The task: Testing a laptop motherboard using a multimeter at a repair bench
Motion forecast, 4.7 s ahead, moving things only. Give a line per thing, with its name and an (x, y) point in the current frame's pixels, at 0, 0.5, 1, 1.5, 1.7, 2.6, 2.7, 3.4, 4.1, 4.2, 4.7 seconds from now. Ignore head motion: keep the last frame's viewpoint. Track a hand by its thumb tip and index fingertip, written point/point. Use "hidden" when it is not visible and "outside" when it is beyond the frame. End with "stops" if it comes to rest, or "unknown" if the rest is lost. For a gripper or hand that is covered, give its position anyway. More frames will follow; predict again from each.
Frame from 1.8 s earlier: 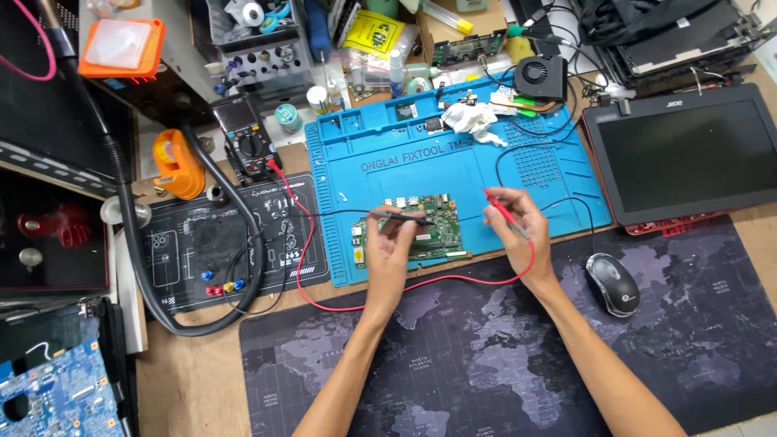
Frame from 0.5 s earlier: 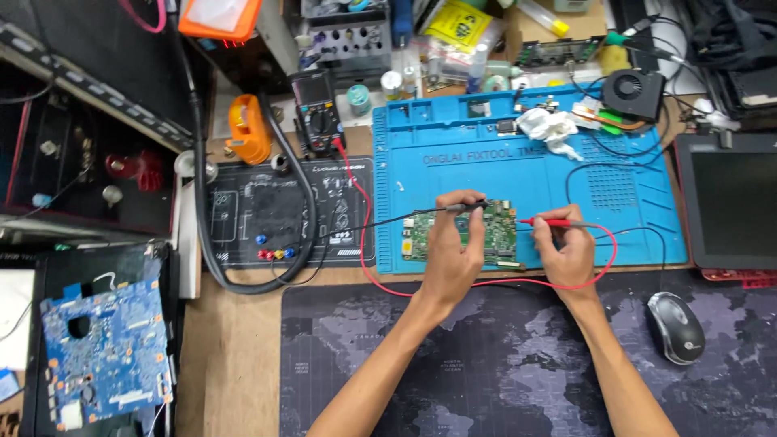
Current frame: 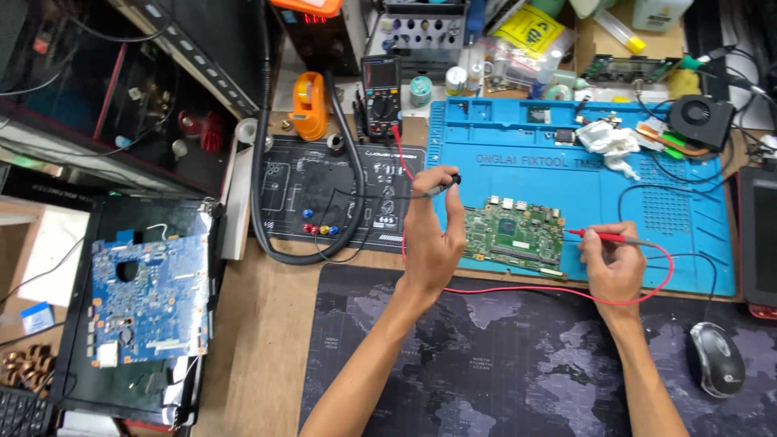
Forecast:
black multimeter probe with lead: (444, 185) (566, 243) (555, 192) (550, 194) (551, 195) (549, 198) stops
left hand: (452, 192)/(451, 184) (550, 261)/(570, 251) (565, 200)/(568, 189) (563, 205)/(566, 197) (564, 206)/(568, 198) (562, 212)/(565, 204) stops

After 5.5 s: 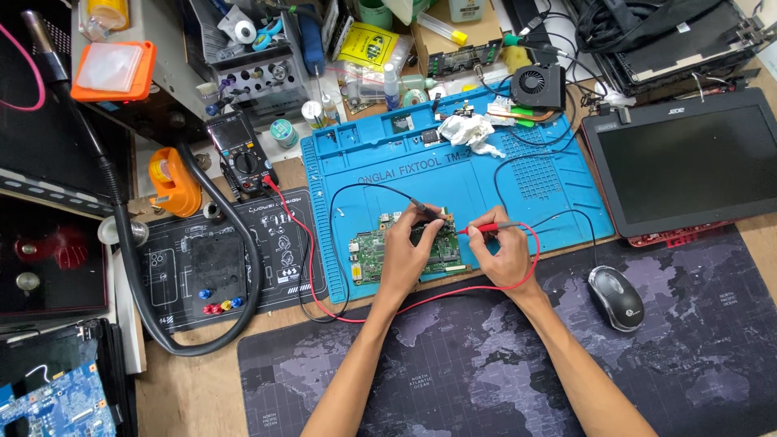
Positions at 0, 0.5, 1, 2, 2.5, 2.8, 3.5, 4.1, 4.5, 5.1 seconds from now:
red multimeter probe with lead: (488, 227) (500, 249) (409, 260) (417, 219) (338, 222) (401, 296) (429, 358) (418, 321) (356, 292) (341, 237)
black multimeter probe with lead: (426, 211) (426, 229) (408, 245) (412, 220) (335, 220) (409, 295) (422, 360) (399, 335) (352, 307) (334, 234)
left hand: (440, 219)/(442, 209) (441, 239)/(443, 222) (369, 286)/(377, 273) (230, 256)/(254, 263) (194, 250)/(201, 231) (222, 246)/(243, 238) (264, 244)/(270, 249) (234, 190)/(253, 187) (239, 193)/(259, 190) (218, 194)/(243, 210)
right hand: (471, 227)/(472, 227) (486, 240)/(482, 253) (408, 255)/(415, 262) (411, 174)/(387, 160) (344, 236)/(313, 211) (411, 301)/(442, 305) (349, 182)/(350, 205) (333, 225)/(329, 222) (265, 218)/(261, 195) (283, 165)/(285, 159)

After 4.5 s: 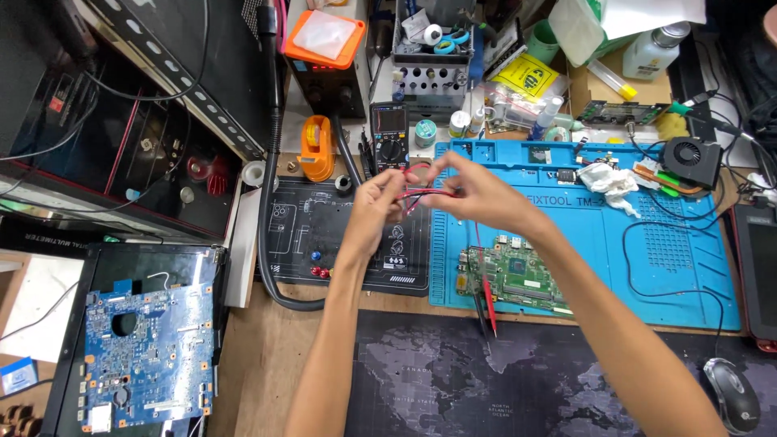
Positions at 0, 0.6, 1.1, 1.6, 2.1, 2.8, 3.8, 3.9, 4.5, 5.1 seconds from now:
red multimeter probe with lead: (488, 300) (482, 244) (479, 236) (428, 193) (407, 183) (397, 141) (391, 119) (390, 117) (394, 111) (446, 145)
black multimeter probe with lead: (481, 313) (476, 239) (450, 179) (431, 194) (413, 195) (415, 134) (409, 122) (410, 119) (407, 115) (463, 147)
left hand: (402, 175)/(416, 177) (383, 170)/(396, 191) (367, 162)/(374, 172) (340, 146)/(351, 144) (403, 155)/(419, 163) (402, 152)/(393, 117) (377, 132)/(367, 82) (379, 123)/(367, 82) (374, 123)/(379, 74) (369, 169)/(376, 120)
right hand: (427, 204)/(428, 182) (453, 161)/(452, 157) (426, 184)/(430, 183) (424, 204)/(429, 201) (408, 213)/(412, 202) (400, 142)/(404, 136) (399, 121)/(407, 104) (400, 118)/(406, 101) (399, 115)/(404, 96) (437, 138)/(432, 128)

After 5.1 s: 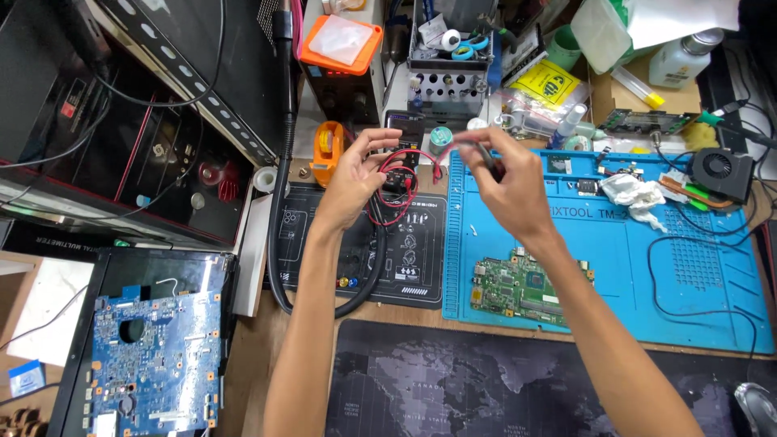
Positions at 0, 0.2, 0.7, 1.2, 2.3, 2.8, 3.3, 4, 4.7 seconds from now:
red multimeter probe with lead: (467, 155) (470, 209) (476, 229) (475, 231) (486, 206) (458, 205) (510, 198) (494, 213) (470, 217)
black multimeter probe with lead: (486, 158) (476, 208) (482, 239) (478, 241) (491, 222) (489, 234) (505, 220) (509, 218) (476, 210)
left hand: (385, 178)/(394, 128) (389, 183)/(405, 130) (397, 185)/(416, 131) (402, 203)/(423, 145) (380, 159)/(399, 166) (410, 181)/(417, 188) (340, 152)/(350, 144) (408, 172)/(428, 167) (383, 123)/(398, 124)
right hand: (459, 148)/(454, 137) (464, 217)/(446, 187) (428, 189)/(428, 177) (428, 166)/(427, 168) (463, 204)/(450, 183) (413, 218)/(413, 167) (510, 130)/(496, 133) (429, 184)/(468, 200) (425, 137)/(428, 158)

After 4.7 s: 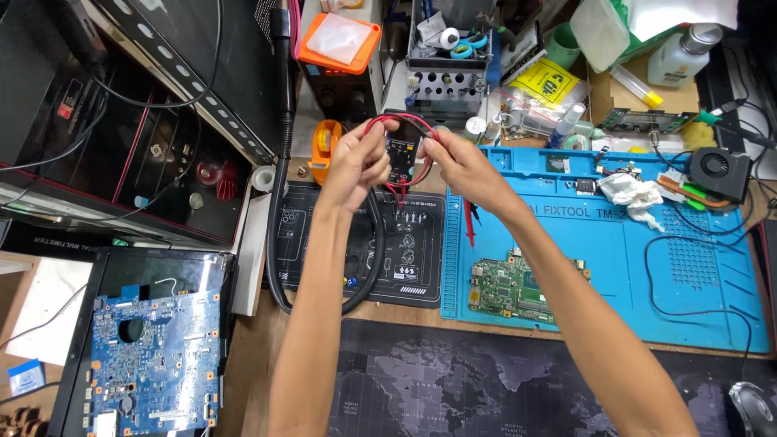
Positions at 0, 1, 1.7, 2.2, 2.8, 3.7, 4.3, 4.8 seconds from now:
red multimeter probe with lead: (469, 218) (448, 195) (447, 196) (441, 210) (430, 222) stops
black multimeter probe with lead: (475, 211) (446, 186) (452, 186) (445, 202) (435, 223) hidden hidden (443, 210)
left hand: (383, 124)/(397, 125) (381, 103)/(395, 112) (376, 108)/(383, 88) (375, 128)/(384, 124) (394, 157)/(379, 135) (404, 241)/(407, 209) (406, 234)/(410, 211) (411, 237)/(415, 213)
right hand: (424, 138)/(427, 159) (430, 120)/(420, 111) (432, 127)/(430, 114) (433, 143)/(428, 135) (434, 183)/(435, 150) (414, 193)/(412, 176) (411, 200)/(408, 197) (454, 249)/(448, 229)

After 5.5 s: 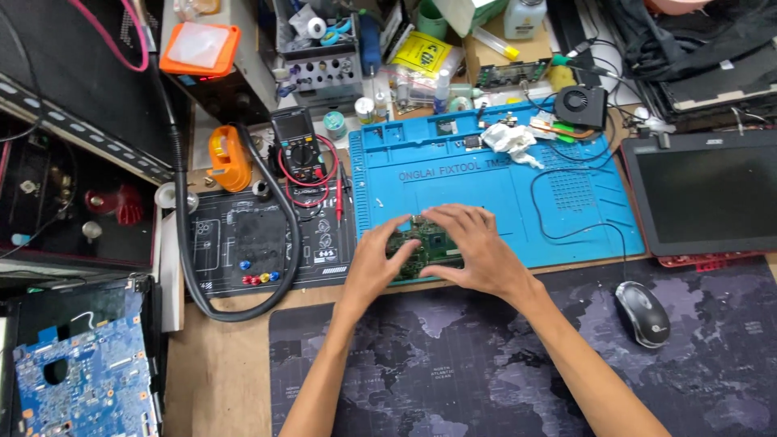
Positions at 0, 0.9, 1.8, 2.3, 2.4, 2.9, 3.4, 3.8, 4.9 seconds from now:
green laptop motherboard: (435, 246) (489, 235) (658, 195) (674, 185) stops
crumpled white tissue: (511, 141) (511, 141) (511, 141) (511, 141) (511, 141) (505, 140) (505, 152) (456, 210) hidden
left hand: (419, 244)/(413, 216) (479, 231)/(467, 226) (547, 201)/(561, 199) (549, 209)/(565, 209) (553, 215)/(567, 213) (543, 226)/(555, 215) (476, 194)/(490, 188) (475, 180)/(490, 188) (391, 201)/(408, 179)
right hand: (419, 274)/(419, 214) (513, 240)/(553, 181) (663, 222)/(653, 215) (680, 218)/(667, 203) (679, 219)/(670, 201) (518, 174)/(513, 146) (519, 159)/(522, 149) (470, 224)/(463, 210) (421, 214)/(417, 185)

